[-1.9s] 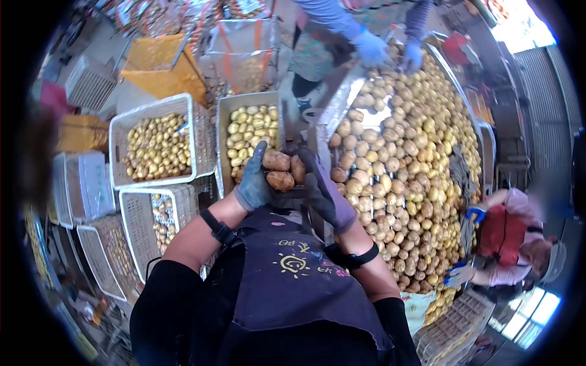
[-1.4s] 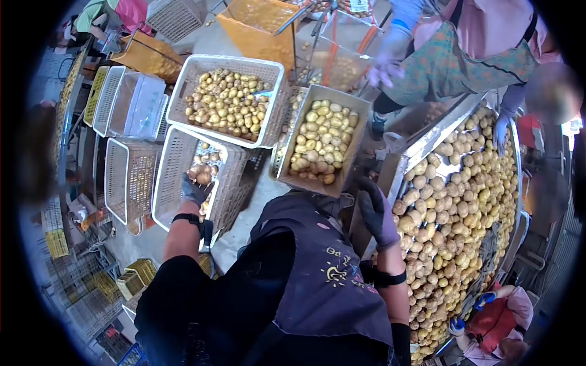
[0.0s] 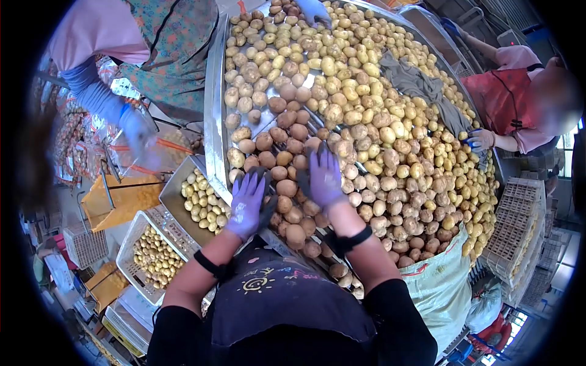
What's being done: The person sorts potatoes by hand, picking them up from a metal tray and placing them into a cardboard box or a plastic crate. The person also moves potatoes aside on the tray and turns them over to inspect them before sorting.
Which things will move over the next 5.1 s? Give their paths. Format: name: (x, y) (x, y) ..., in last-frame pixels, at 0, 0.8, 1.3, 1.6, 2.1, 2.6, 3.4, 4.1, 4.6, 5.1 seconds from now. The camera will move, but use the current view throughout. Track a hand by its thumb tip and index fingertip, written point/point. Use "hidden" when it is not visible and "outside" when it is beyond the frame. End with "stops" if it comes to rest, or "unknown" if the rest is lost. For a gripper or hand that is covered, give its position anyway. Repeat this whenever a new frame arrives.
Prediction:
small tan potato: hidden hidden hidden hidden hidden hidden hidden hidden (248, 206) (133, 266)
left hand: (273, 198)/(265, 171) (279, 160)/(289, 150) (272, 177)/(274, 155) (262, 152)/(281, 148) (260, 155)/(278, 149) (132, 158)/(141, 151) (269, 145)/(272, 123) (257, 163)/(252, 145) (240, 203)/(252, 190) (136, 235)/(137, 231)
right hand: (296, 165)/(304, 145) (302, 146)/(300, 133) (313, 108)/(307, 101) (287, 137)/(282, 120) (306, 135)/(308, 122) (318, 180)/(321, 167) (305, 173)/(311, 155) (308, 142)/(306, 127) (276, 202)/(278, 174) (319, 212)/(327, 193)

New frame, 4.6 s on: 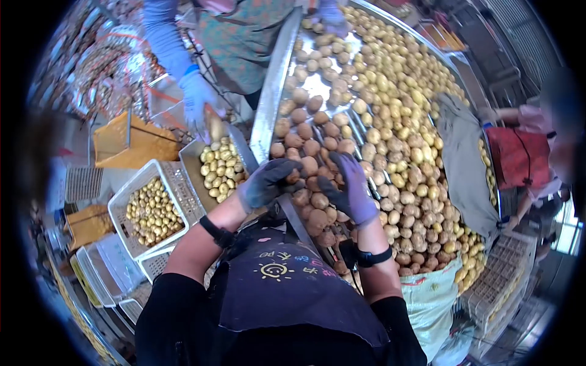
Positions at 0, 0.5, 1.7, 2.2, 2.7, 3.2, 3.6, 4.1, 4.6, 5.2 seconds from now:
small tan potato: (293, 176) (130, 211) hidden hidden hidden hidden hidden hidden hidden hidden
left hand: (288, 170)/(300, 163) (144, 180)/(147, 177) (312, 146)/(314, 127) (311, 189)/(317, 178) (298, 165)/(310, 163) (283, 161)/(297, 159) (172, 106)/(182, 103) (319, 211)/(324, 182) (330, 139)/(340, 116) (327, 175)/(332, 165)
right hand: (321, 179)/(332, 153) (350, 201)/(360, 187) (365, 191)/(366, 179) (323, 149)/(323, 143) (344, 146)/(346, 134) (332, 173)/(339, 154) (337, 203)/(347, 186) (331, 211)/(343, 193) (332, 203)/(339, 185) (355, 183)/(359, 174)

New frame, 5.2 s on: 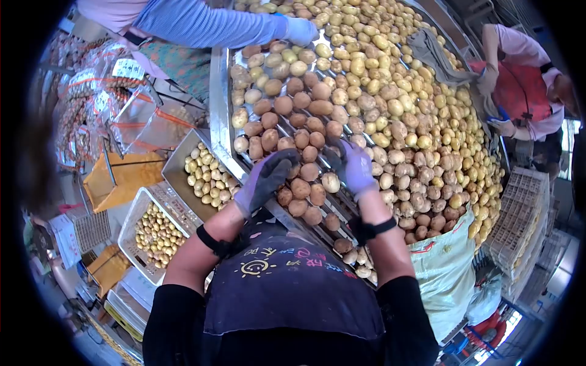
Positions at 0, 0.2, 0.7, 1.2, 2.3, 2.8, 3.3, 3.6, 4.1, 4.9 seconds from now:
brown potato: (293, 170) (284, 175) (264, 185) (242, 188) hidden hidden hidden hidden hidden hidden
brown potato: hidden hidden (292, 137) (246, 171) hidden hidden hidden hidden hidden hidden
left hand: (288, 160)/(293, 146) (281, 164)/(294, 160) (262, 176)/(271, 162) (231, 159)/(251, 155) (283, 156)/(292, 135) (283, 132)/(289, 109) (285, 136)/(291, 112) (284, 135)/(289, 112) (313, 113)/(323, 112) (300, 129)/(313, 126)
right hand: (329, 157)/(331, 145) (292, 151)/(294, 134) (298, 119)/(290, 113) (272, 171)/(269, 144) (351, 184)/(357, 171) (356, 107)/(372, 95) (341, 124)/(345, 109) (318, 109)/(331, 94) (353, 97)/(352, 88) (356, 79)/(358, 74)

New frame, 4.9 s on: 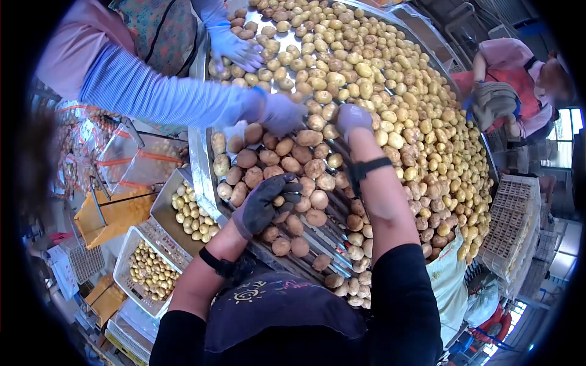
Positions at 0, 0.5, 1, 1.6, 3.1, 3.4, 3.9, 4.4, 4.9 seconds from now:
left hand: (283, 185)/(296, 177) (281, 203)/(289, 178) (284, 197)/(292, 182) (284, 197)/(293, 185) (162, 198)/(152, 185) (282, 240)/(284, 216) (274, 174)/(274, 146) (249, 193)/(244, 164) (300, 229)/(300, 206)
right hand: (338, 117)/(341, 110) (334, 116)/(347, 105) (326, 112)/(336, 101) (317, 145)/(315, 129) (337, 233)/(346, 219) (306, 231)/(309, 210) (381, 157)/(387, 149) (310, 213)/(309, 197) (333, 145)/(333, 140)

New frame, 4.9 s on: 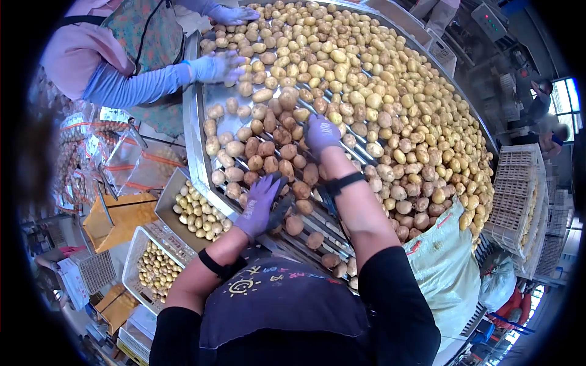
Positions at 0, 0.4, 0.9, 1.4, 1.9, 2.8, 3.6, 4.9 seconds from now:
small yellow potato: hidden (268, 180) (262, 181) (249, 184) (250, 201) (197, 256) hidden hidden
greenish yellow potato: hidden hidden hidden (331, 163) (331, 163) (331, 163) (331, 163) (298, 176)
left hand: (285, 200)/(283, 177) (268, 166)/(278, 157) (255, 163)/(272, 163) (243, 182)/(255, 174) (239, 194)/(255, 187) (191, 252)/(198, 241) (279, 234)/(286, 211) (260, 197)/(270, 186)
right hand: (312, 122)/(313, 119) (290, 157)/(280, 141) (331, 145)/(334, 139) (339, 122)/(338, 110) (321, 165)/(322, 150) (210, 261)/(192, 241) (311, 205)/(317, 189) (296, 183)/(296, 163)

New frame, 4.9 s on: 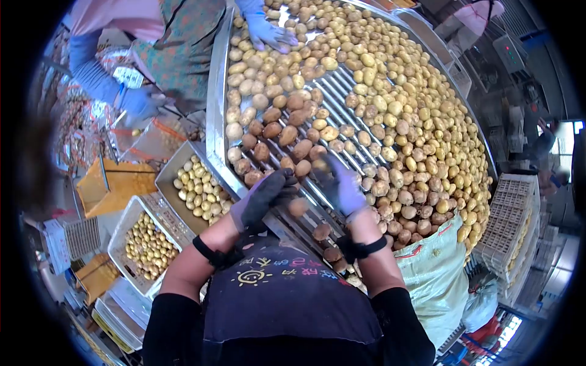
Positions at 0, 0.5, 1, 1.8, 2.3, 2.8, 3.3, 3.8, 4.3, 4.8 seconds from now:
greenish yellow potato: (320, 166) (192, 198) hidden hidden hidden hidden hidden hidden hidden hidden
round brown potato: hidden hidden hidden (262, 182) (247, 203) hidden hidden hidden hidden hidden
oval tan potato: hidden hidden hidden (287, 135) (276, 155) (182, 271) hidden hidden hidden hidden
oval brown potato: hidden hidden hidden hidden hidden hidden hidden hidden (260, 199) (200, 227)
left hand: (283, 178)/(292, 171) (183, 200)/(187, 189) (249, 194)/(249, 168) (258, 167)/(273, 164) (254, 195)/(260, 168) (173, 259)/(179, 257) (234, 211)/(234, 191) (261, 132)/(263, 114) (256, 181)/(271, 179) (190, 226)/(204, 216)
right hand: (318, 172)/(320, 152) (352, 192)/(359, 177) (325, 167)/(335, 149) (292, 141)/(294, 128) (273, 166)/(280, 141) (281, 179)/(280, 168) (322, 194)/(339, 173) (337, 165)/(341, 154) (285, 167)/(282, 146) (240, 211)/(227, 188)

